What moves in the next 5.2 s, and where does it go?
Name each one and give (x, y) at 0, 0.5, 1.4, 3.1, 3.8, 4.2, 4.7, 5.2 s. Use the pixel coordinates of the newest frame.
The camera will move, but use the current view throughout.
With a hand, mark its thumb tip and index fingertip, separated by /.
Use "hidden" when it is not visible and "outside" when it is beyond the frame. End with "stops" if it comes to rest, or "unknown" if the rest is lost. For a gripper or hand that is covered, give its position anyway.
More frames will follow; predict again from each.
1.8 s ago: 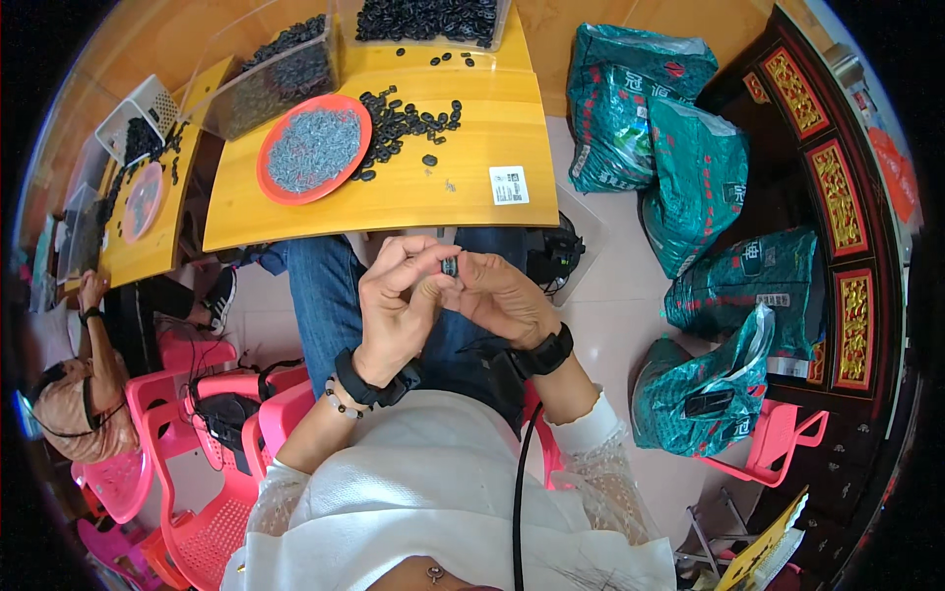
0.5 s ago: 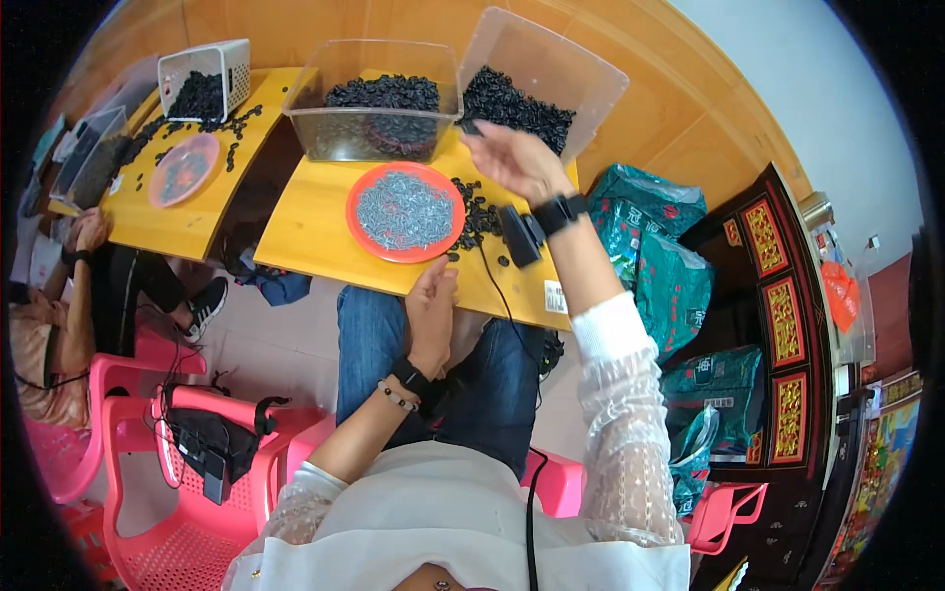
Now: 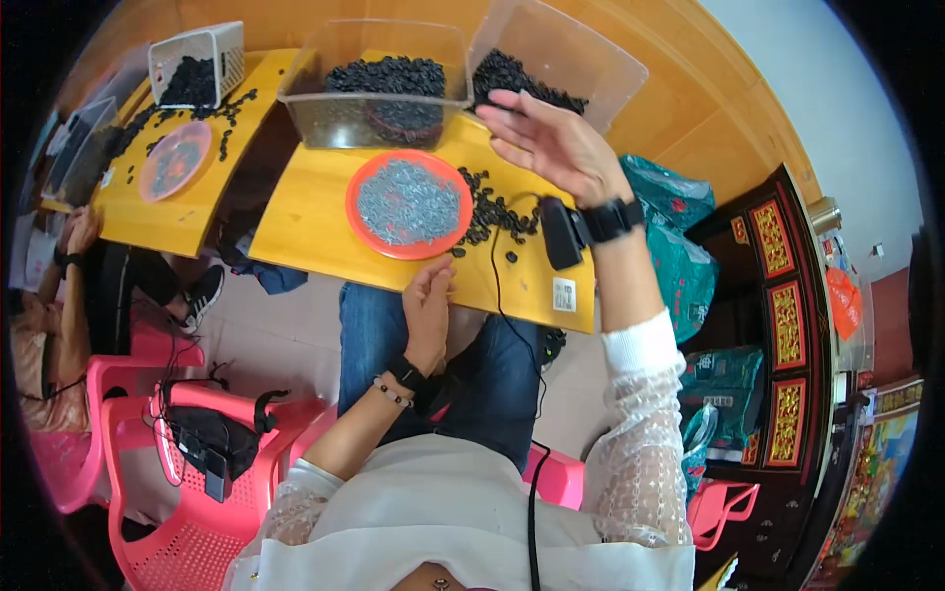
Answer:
left hand: (446, 273)/(451, 260) (479, 302)/(485, 291) (440, 297)/(445, 290) (483, 308)/(490, 287) (479, 298)/(479, 278) (480, 306)/(487, 288) (472, 297)/(477, 278) (476, 302)/(481, 280)
right hand: (526, 100)/(499, 101) (545, 295)/(542, 297) (457, 263)/(455, 249) (503, 295)/(497, 298) (496, 288)/(488, 289) (500, 292)/(494, 299) (499, 284)/(488, 289) (496, 292)/(494, 294)

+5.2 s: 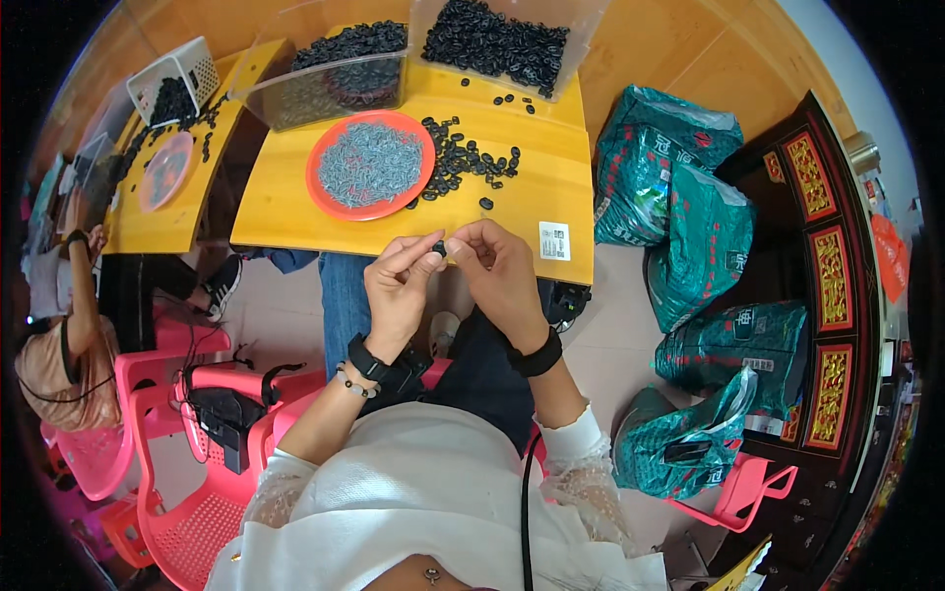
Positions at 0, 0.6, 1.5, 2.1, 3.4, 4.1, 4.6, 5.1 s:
black oval plastic cord lock: (439, 248) (435, 247) (443, 254) (442, 252) (432, 246) (418, 246) hidden hidden
left hand: (437, 257)/(439, 232) (435, 256)/(434, 234) (443, 265)/(443, 241) (440, 259)/(442, 240) (424, 250)/(428, 238) (414, 250)/(415, 241) (419, 236)/(423, 229) (443, 226)/(442, 222)
right hand: (452, 244)/(453, 246) (462, 245)/(459, 248) (458, 247)/(456, 251) (465, 248)/(466, 250) (474, 238)/(473, 230) (442, 220)/(451, 219) (445, 220)/(450, 217) (535, 252)/(534, 252)

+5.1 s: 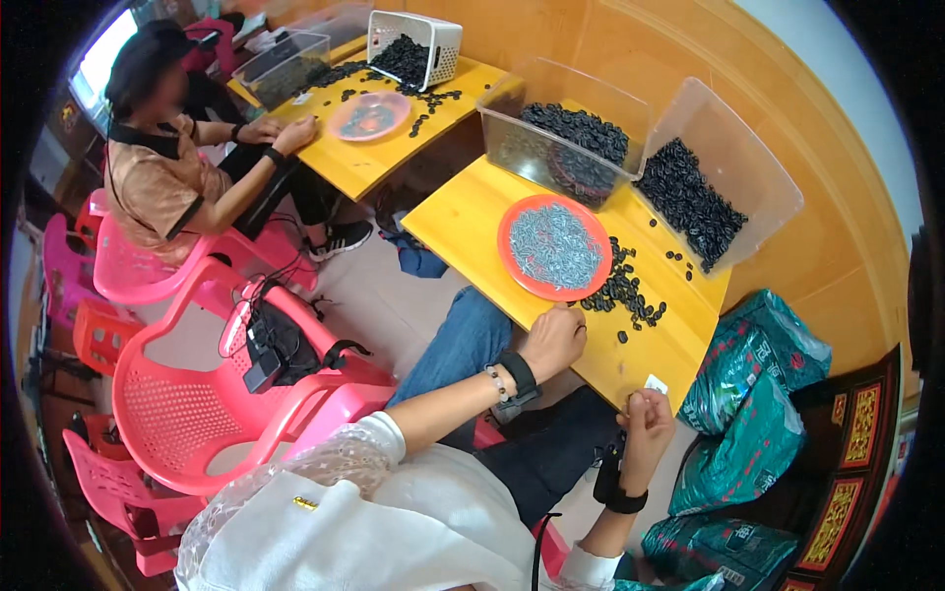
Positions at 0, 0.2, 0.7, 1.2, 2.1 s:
left hand: (577, 330)/(577, 326) (571, 323)/(573, 314) (610, 400)/(612, 399) (610, 402)/(611, 403) (612, 365)/(610, 353)
right hand: (638, 394)/(635, 393) (634, 398)/(632, 391) (627, 406)/(626, 399) (622, 411)/(621, 405) (632, 398)/(628, 400)

